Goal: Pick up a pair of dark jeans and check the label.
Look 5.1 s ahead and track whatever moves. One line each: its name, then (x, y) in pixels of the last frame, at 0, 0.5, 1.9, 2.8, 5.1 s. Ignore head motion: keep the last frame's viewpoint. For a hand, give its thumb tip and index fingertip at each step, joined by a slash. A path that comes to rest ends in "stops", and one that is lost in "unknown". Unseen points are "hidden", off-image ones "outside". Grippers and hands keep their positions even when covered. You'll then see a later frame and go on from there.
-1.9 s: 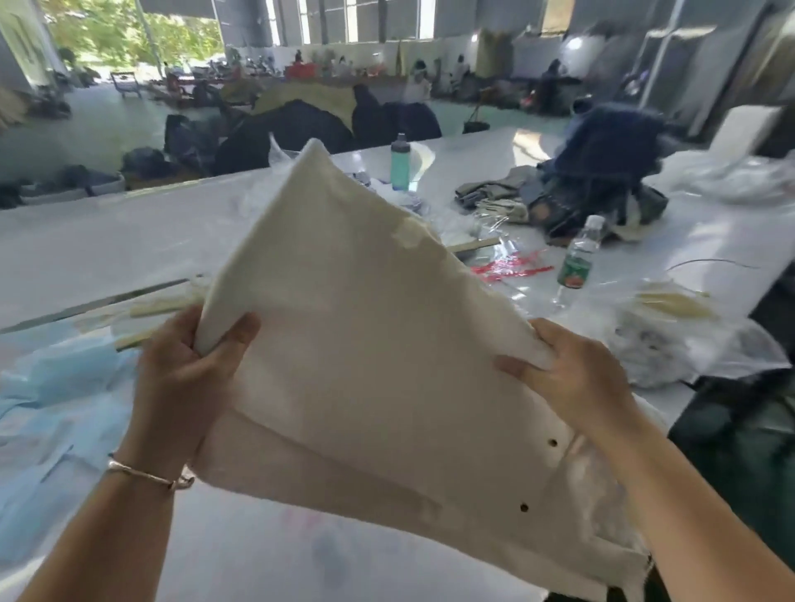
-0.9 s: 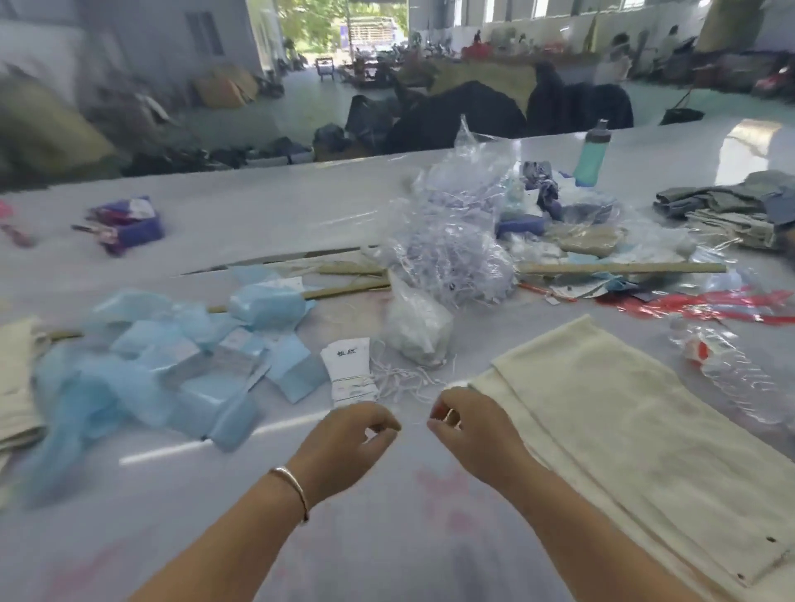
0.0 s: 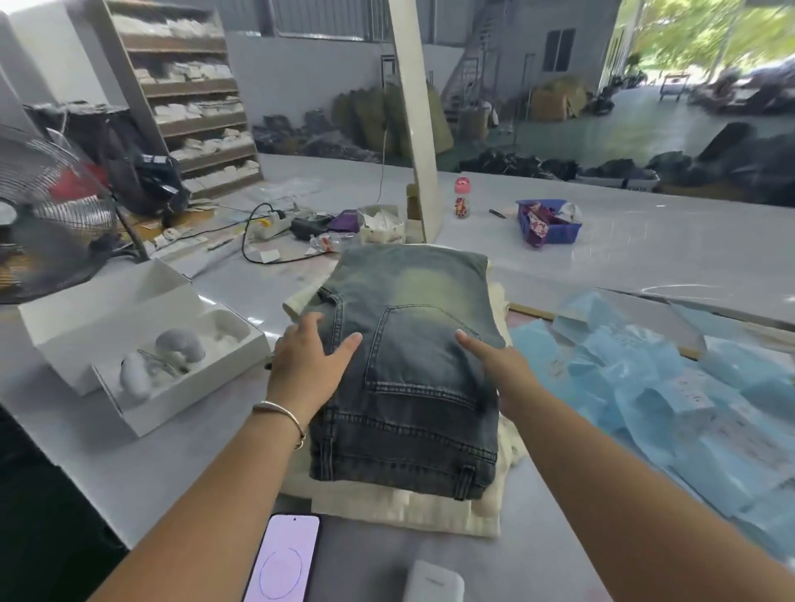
dark faded jeans: (407, 360) (429, 361) outside outside outside
left hand: (357, 333)/(322, 316) (336, 279)/(323, 315) outside outside outside
right hand: (454, 327)/(482, 349) (469, 277)/(441, 280) outside outside outside

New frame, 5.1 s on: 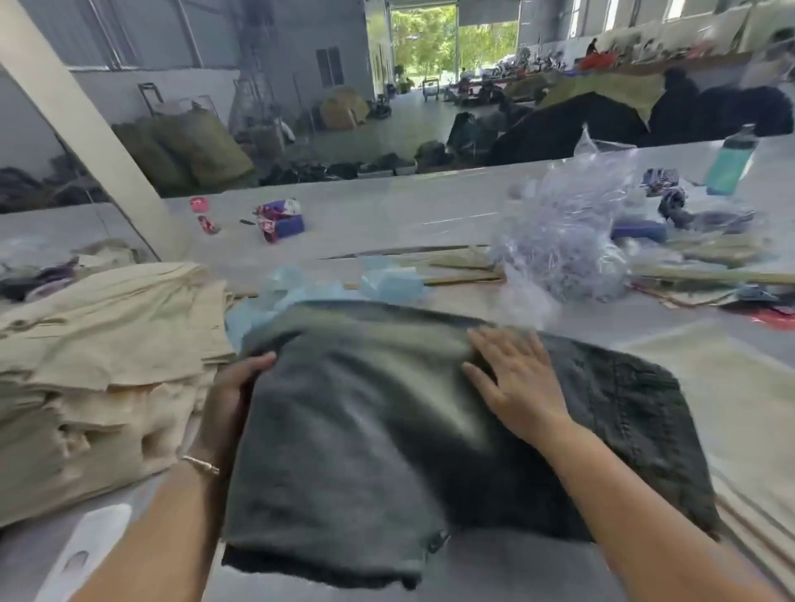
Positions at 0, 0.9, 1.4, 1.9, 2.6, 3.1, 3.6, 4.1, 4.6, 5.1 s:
dark faded jeans: (422, 422) (369, 508) (348, 501) (347, 501) (353, 500) (354, 509) (410, 495) stops
folded blue backing strip: (413, 336) (413, 336) (413, 336) (413, 336) (413, 336) (413, 336) (413, 336) (413, 336) (404, 327) (398, 353)
left hand: (278, 354)/(293, 346) (450, 467)/(457, 474) (488, 433)/(508, 446) (496, 426)/(496, 428) (521, 414)/(514, 441) (509, 437)/(507, 444) (424, 408)/(430, 419) (339, 332)/(347, 334) (380, 337)/(384, 339) (387, 352)/(383, 343)
right hand: (465, 364)/(470, 331) (506, 464)/(505, 445) (561, 455)/(591, 494) (558, 435)/(561, 444) (526, 426)/(529, 432) (532, 403)/(540, 418) (471, 389)/(476, 398) (405, 342)/(416, 333) (388, 333)/(415, 314) (401, 332)/(414, 325)

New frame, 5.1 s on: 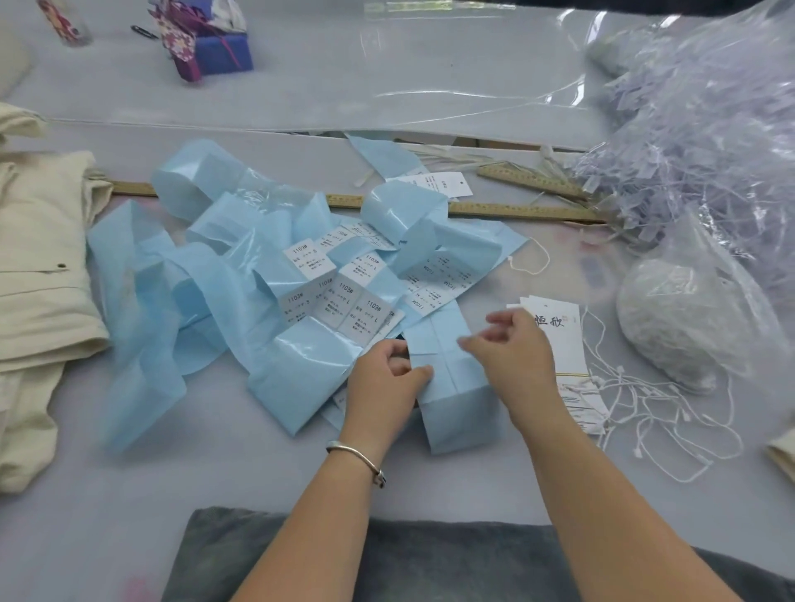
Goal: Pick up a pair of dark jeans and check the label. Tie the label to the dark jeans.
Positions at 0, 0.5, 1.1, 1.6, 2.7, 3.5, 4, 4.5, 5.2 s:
blue strip of stickers: (445, 254) (434, 245) (440, 252) (448, 252) (468, 268) stops
small size sticker: hidden hidden hidden hidden (605, 418) (673, 565) (577, 400) (567, 375) (532, 316)
white hang tag: hidden hidden hidden hidden hidden (545, 342) (545, 342) (549, 344) (659, 263)
left hand: (427, 370)/(420, 352) (413, 363)/(412, 351) (453, 271)/(438, 286) (426, 282)/(436, 295) (600, 552)/(525, 528) (650, 543)/(669, 584) (569, 412)/(556, 406) (559, 392)/(552, 392) (543, 386)/(533, 340)
right hand: (459, 336)/(483, 322) (456, 252)/(474, 259) (444, 283)/(445, 287) (443, 277)/(444, 285) (614, 422)/(646, 446) (706, 477)/(718, 491) (565, 348)/(566, 291) (549, 359)/(541, 299) (698, 234)/(715, 208)

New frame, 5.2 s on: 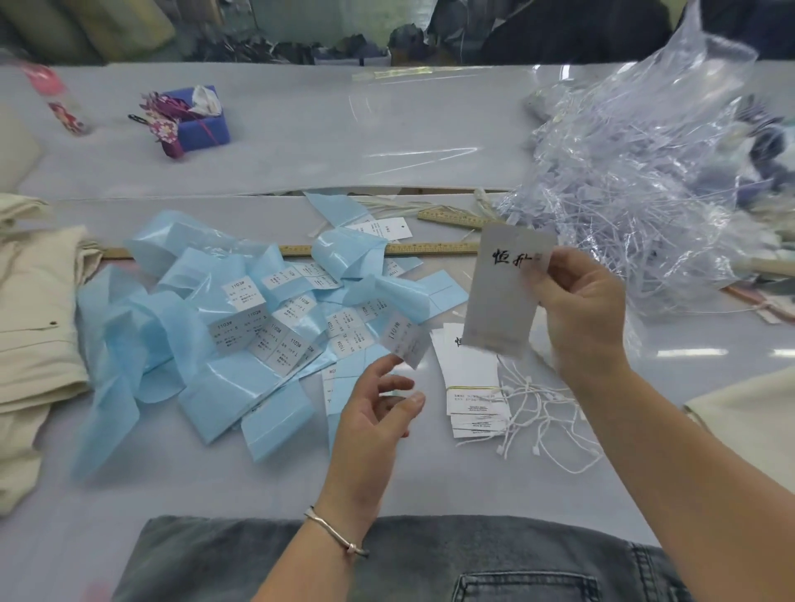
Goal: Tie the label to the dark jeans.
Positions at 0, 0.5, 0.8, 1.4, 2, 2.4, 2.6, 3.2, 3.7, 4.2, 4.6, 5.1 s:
small size sticker: (405, 338) (528, 491) (534, 531) outside outside outside outside outside outside outside outside outside
white hang tag: (507, 289) (554, 533) outside outside outside outside outside outside outside outside outside outside
left hand: (418, 393)/(405, 356) (539, 525)/(511, 493) outside/(539, 534) outside unknown
right hand: (525, 265)/(528, 246) (561, 594)/(544, 440) outside/(644, 491) outside unknown

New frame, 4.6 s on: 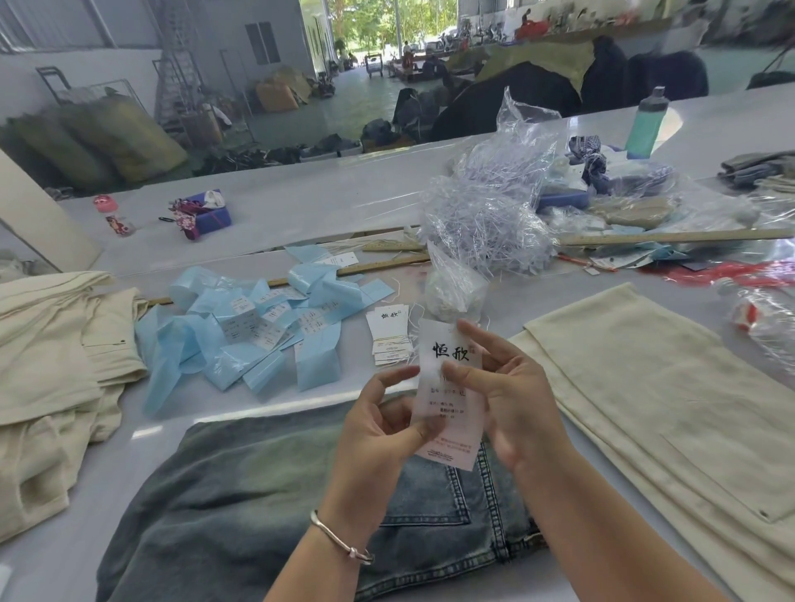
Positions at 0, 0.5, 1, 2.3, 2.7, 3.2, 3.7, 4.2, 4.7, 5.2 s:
small size sticker: (447, 397) (425, 402) (376, 390) (395, 381) (396, 411) (402, 413) (403, 422) hidden hidden hidden
white hang tag: (450, 395) (425, 404) (376, 386) (401, 382) (394, 415) (402, 419) (406, 427) (432, 443) (503, 460) (557, 391)
white tag string: hidden hidden hidden hidden (443, 396) (454, 414) (415, 352) (398, 360) (454, 363) (584, 319)
left hand: (449, 417)/(423, 370) (429, 383)/(423, 400) (377, 396)/(373, 382) (383, 355)/(406, 351) (392, 394)/(390, 395) (399, 415)/(383, 349) (401, 420)/(394, 355) (399, 369)/(389, 359) (453, 370)/(452, 352) (484, 405)/(487, 401)
right hand: (442, 372)/(452, 325) (416, 361)/(413, 352) (458, 365)/(455, 358) (412, 344)/(414, 337) (423, 356)/(427, 362) (416, 347)/(418, 351) (417, 347)/(418, 352) (403, 360)/(408, 372) (452, 374)/(453, 381) (591, 298)/(589, 301)

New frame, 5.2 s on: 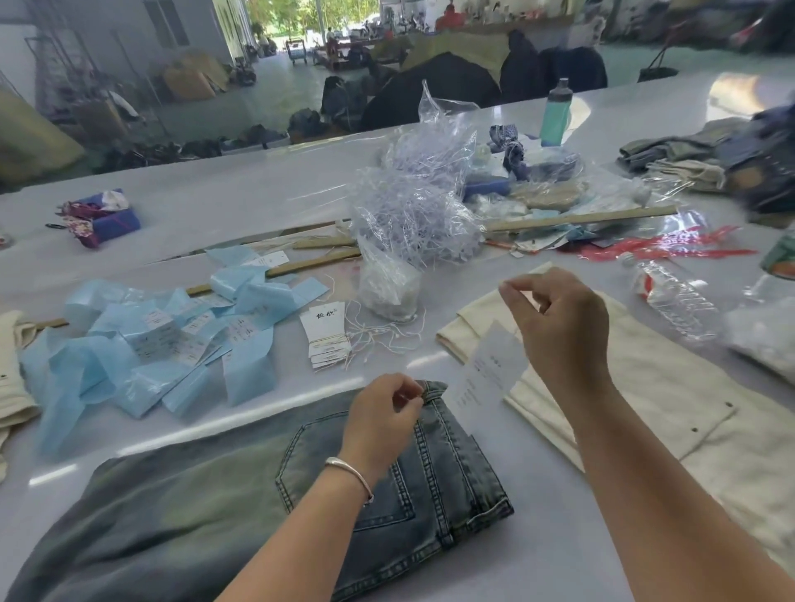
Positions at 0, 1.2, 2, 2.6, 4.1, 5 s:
white hang tag: (486, 376) (493, 347) (497, 350) (468, 344) (451, 364) (455, 365)
white tag string: (503, 304) (440, 385) (456, 391) (445, 369) (447, 368) (446, 378)
left hand: (419, 398)/(422, 394) (428, 389)/(429, 385) (431, 367)/(430, 374) (444, 363)/(443, 368) (444, 367)/(442, 373) (448, 372)/(439, 375)
right hand: (507, 284)/(506, 287) (436, 392)/(432, 388) (477, 376)/(482, 367) (449, 363)/(449, 360) (448, 363)/(449, 351) (449, 368)/(448, 357)

